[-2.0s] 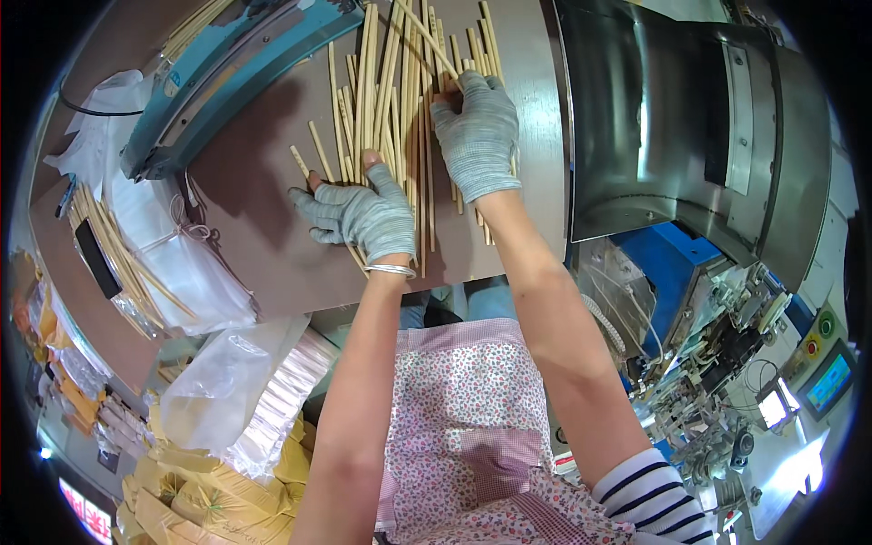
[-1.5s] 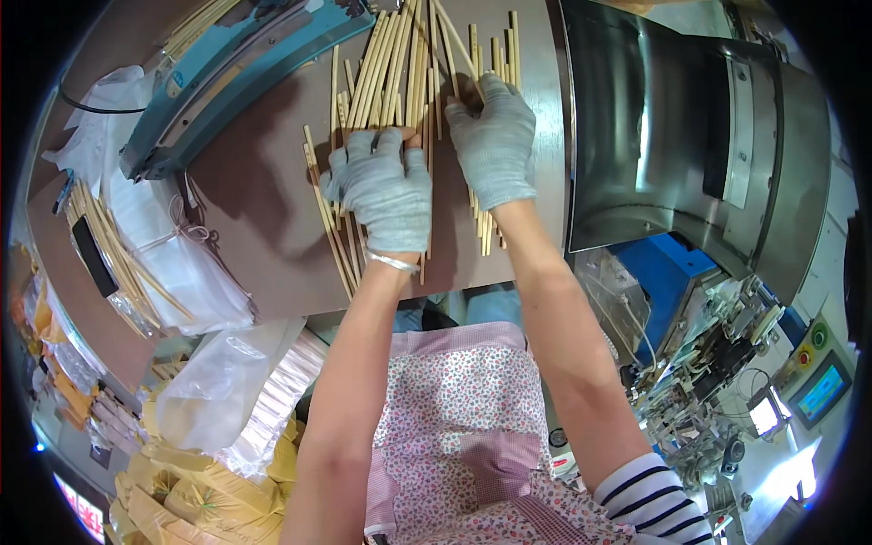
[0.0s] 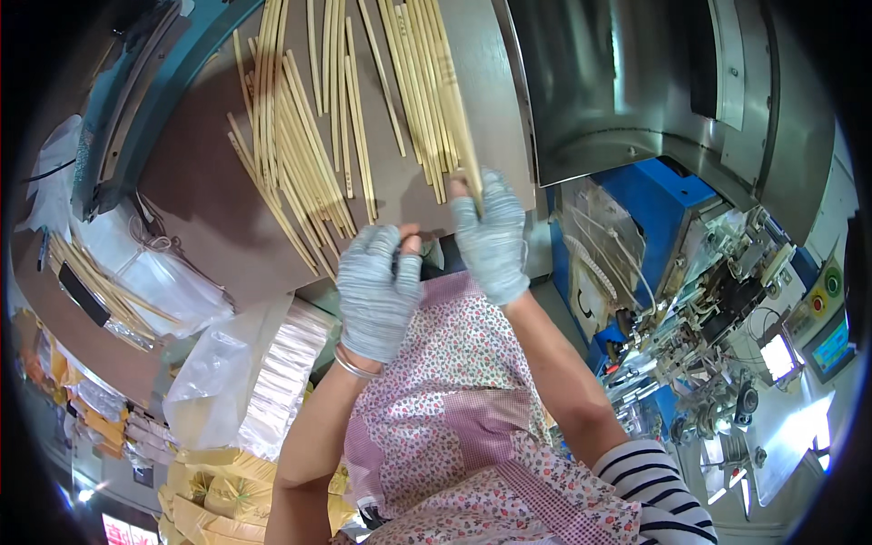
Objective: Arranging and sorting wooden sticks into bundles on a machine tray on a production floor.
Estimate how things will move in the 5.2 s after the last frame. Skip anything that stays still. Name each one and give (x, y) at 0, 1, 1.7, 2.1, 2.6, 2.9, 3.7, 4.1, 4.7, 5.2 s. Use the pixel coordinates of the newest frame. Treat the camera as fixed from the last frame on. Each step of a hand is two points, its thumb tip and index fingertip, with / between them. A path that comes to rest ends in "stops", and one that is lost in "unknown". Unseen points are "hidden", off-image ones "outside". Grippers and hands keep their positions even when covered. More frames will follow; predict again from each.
bundle of wooden sticks: (461, 129) (456, 118) (484, 30) (491, 52) (490, 63) (509, 133) (463, 134) (434, 104) (532, 147) (449, 101)
pile of loose wooden sticks: (327, 123) (327, 123) (351, 77) (358, 87) (357, 94) (343, 128) (343, 128) (342, 135) (364, 131) (361, 134)
left hand: (417, 241)/(412, 235) (350, 231)/(347, 224) (352, 104)/(336, 114) (369, 125)/(359, 127) (376, 121)/(360, 129) (468, 243)/(459, 232) (341, 232)/(334, 233) (333, 226)/(322, 228) (347, 188)/(333, 185) (332, 269)/(329, 265)
right hand: (459, 191)/(464, 183) (440, 171)/(451, 167) (476, 93)/(478, 80) (463, 113)/(452, 129) (460, 123)/(452, 131) (471, 191)/(455, 207) (432, 173)/(439, 176) (434, 164)/(449, 161) (500, 194)/(498, 189) (450, 152)/(460, 145)

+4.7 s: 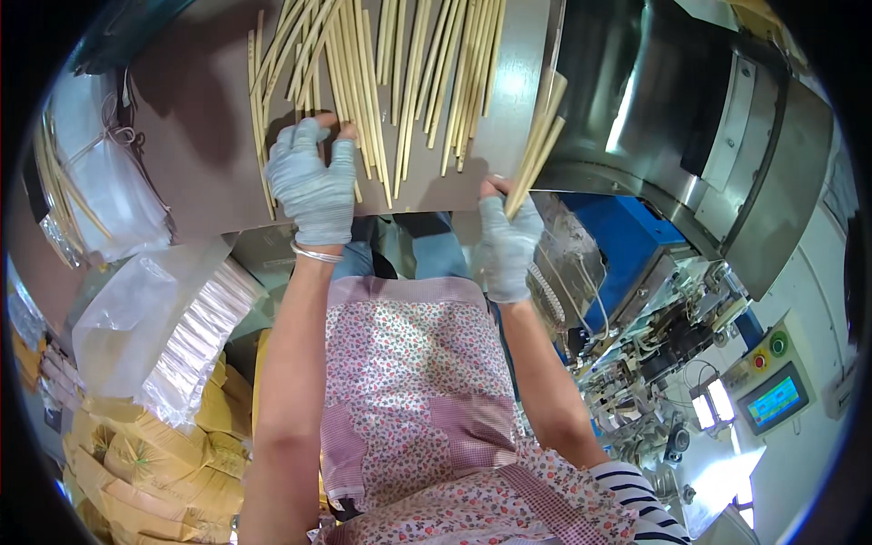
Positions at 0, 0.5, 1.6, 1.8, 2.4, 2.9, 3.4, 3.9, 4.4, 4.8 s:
bundle of wooden sticks: (535, 150) (474, 83) (463, 139) (518, 128) (520, 135) (390, 105) (389, 99) (383, 102) (439, 147) (536, 129)
pile of loose wooden sticks: (381, 82) (374, 86) (357, 103) (357, 103) (367, 103) (367, 97) (360, 99) (359, 55) stops
left hand: (345, 129)/(331, 122) (293, 216)/(290, 212) (423, 240)/(410, 242) (421, 218)/(406, 210) (387, 170)/(379, 175) (389, 184)/(381, 179) (379, 213)/(372, 213) (328, 223)/(320, 225) (412, 245)/(403, 242) (295, 82)/(267, 68)
right hand: (491, 185)/(489, 181) (456, 130)/(467, 127) (418, 190)/(424, 180) (458, 165)/(458, 175) (471, 164)/(458, 168) (382, 155)/(402, 154) (397, 149)/(416, 144) (392, 150)/(408, 138) (411, 195)/(413, 201) (498, 151)/(493, 135)

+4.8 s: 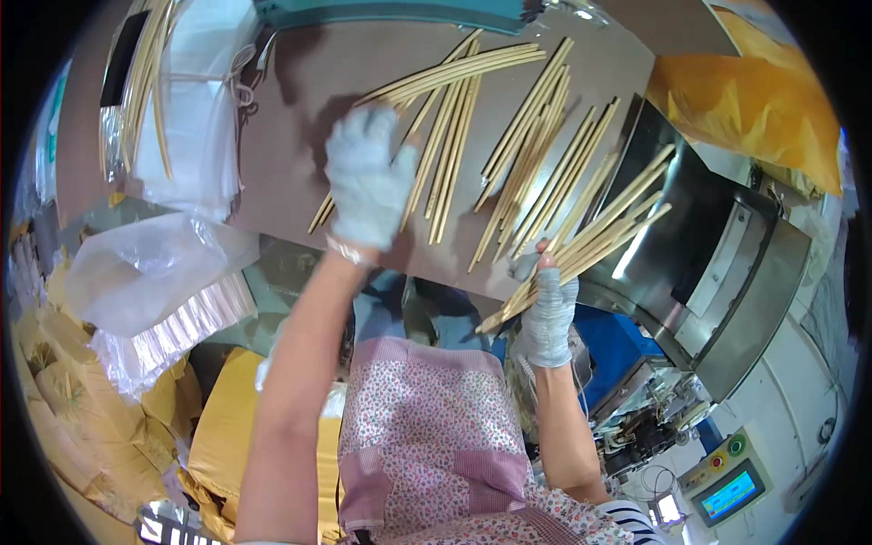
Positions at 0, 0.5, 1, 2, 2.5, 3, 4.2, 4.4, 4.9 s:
bundle of wooden sticks: (579, 248) (569, 255) (573, 221) (538, 202) (452, 112) (429, 109) (573, 238) (545, 236) (814, 250)
left hand: (421, 145)/(406, 121) (424, 113)/(418, 100) (466, 210)/(476, 211) (433, 190)/(431, 185) (331, 176)/(328, 172) (344, 179)/(338, 174) (515, 195)/(501, 185) (530, 243)/(521, 239) (376, 136)/(364, 105)
right hand: (549, 258)/(545, 244) (541, 264)/(525, 262) (544, 225)/(535, 239) (500, 211)/(492, 216) (442, 164)/(465, 154) (435, 168)/(460, 152) (528, 250)/(520, 251) (522, 263)/(512, 255) (840, 222)/(832, 195)

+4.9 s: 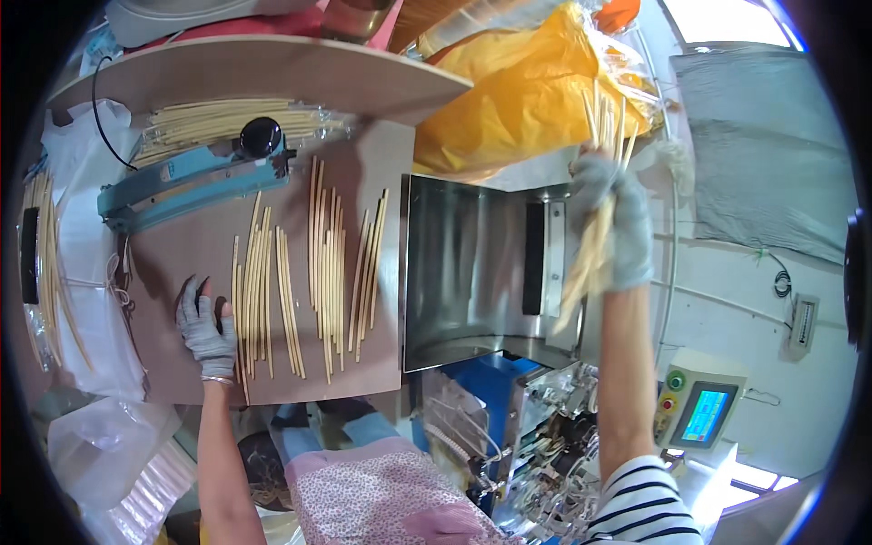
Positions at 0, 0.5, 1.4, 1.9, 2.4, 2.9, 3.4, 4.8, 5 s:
bundle of wooden sticks: (599, 211) (744, 134) hidden hidden hidden hidden hidden hidden hidden
pile of loose wooden sticks: (302, 286) (302, 286) (302, 286) (302, 286) (327, 278) (325, 288) stops
bundle of wooden sticks: hidden hidden hidden hidden hidden hidden hidden (347, 262) (359, 280)
left hand: (225, 301)/(209, 279) (234, 298)/(209, 275) (230, 302)/(216, 278) (210, 301)/(199, 289) (275, 286)/(260, 263) (285, 287)/(287, 273) (313, 274)/(283, 266) (278, 309)/(260, 285) (283, 311)/(260, 287)
right hand: (619, 164)/(600, 148) (734, 108)/(722, 107) (572, 12)/outside (524, 97)/(534, 76) (357, 280)/(400, 258) (349, 300)/(368, 271) (359, 262)/(366, 251) (341, 265)/(349, 265) (357, 252)/(367, 257)

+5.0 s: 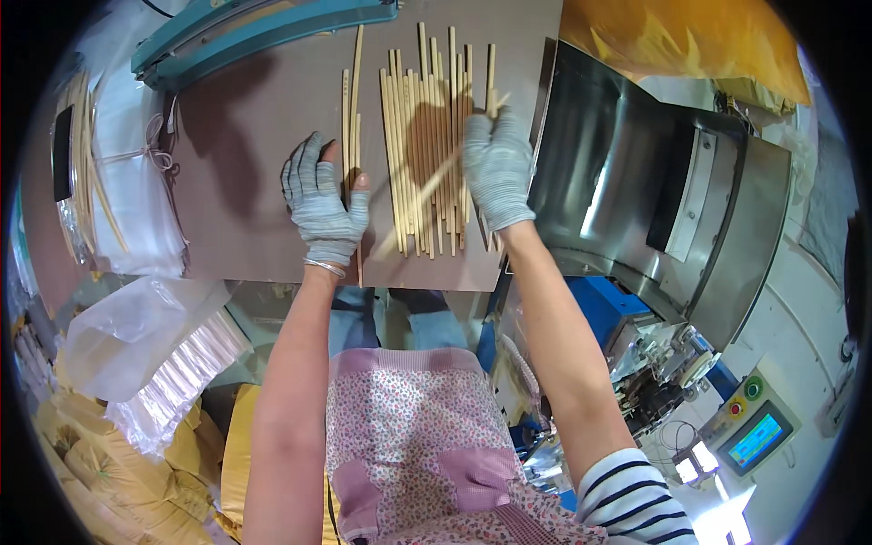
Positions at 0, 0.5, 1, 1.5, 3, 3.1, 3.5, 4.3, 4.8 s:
bundle of wooden sticks: (470, 150) (492, 83) (586, 167) (488, 152) (470, 167) (473, 163) (489, 165) (486, 176) (450, 165)
right hand: (474, 114)/(485, 124) (452, 10)/(470, 12) (639, 97)/(625, 104) (462, 110)/(475, 110) (452, 133)/(460, 130) (452, 133)/(461, 130) (474, 125)/(487, 124) (474, 146)/(493, 139) (427, 120)/(453, 115)

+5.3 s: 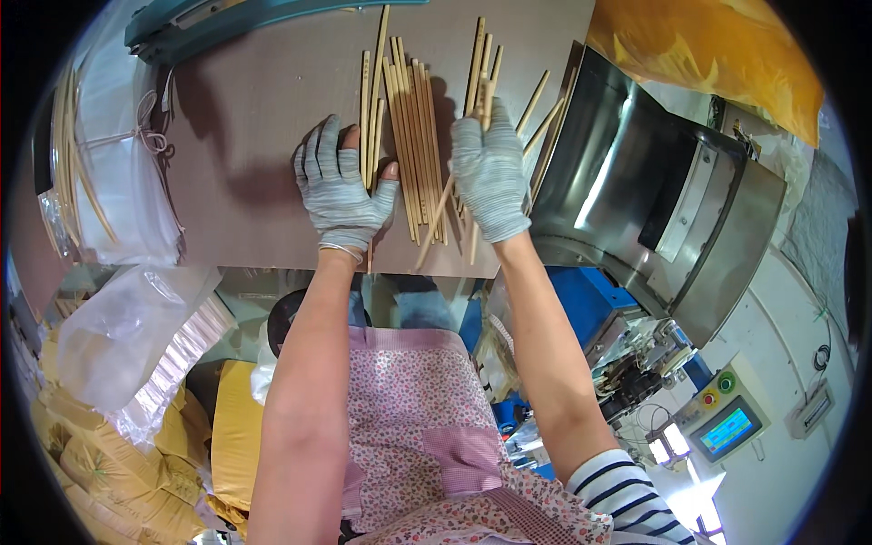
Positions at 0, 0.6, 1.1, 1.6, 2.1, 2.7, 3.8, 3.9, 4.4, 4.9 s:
pile of loose wooden sticks: (413, 143) (404, 143) (399, 124) (409, 134) (397, 135) (401, 139) (335, 147) stops
bundle of wooden sticks: (473, 163) (438, 149) (530, 97) (583, 96) (519, 120) (462, 135) (419, 142) (428, 149) (441, 169) (468, 204)
left hand: (396, 165)/(359, 127) (399, 167)/(365, 127) (399, 164)/(364, 127) (398, 167)/(363, 128) (397, 164)/(361, 126) (371, 162)/(362, 128) (374, 157)/(354, 143) (403, 176)/(390, 170) (396, 180)/(421, 197) (391, 230)/(385, 229)
right hand: (466, 114)/(471, 113) (412, 111)/(435, 103) (510, 39)/(522, 40) (581, 12)/(574, 27) (493, 73)/(504, 78) (428, 88)/(433, 89) (392, 91)/(398, 100) (403, 97)/(397, 101) (416, 116)/(404, 120) (460, 147)/(453, 161)

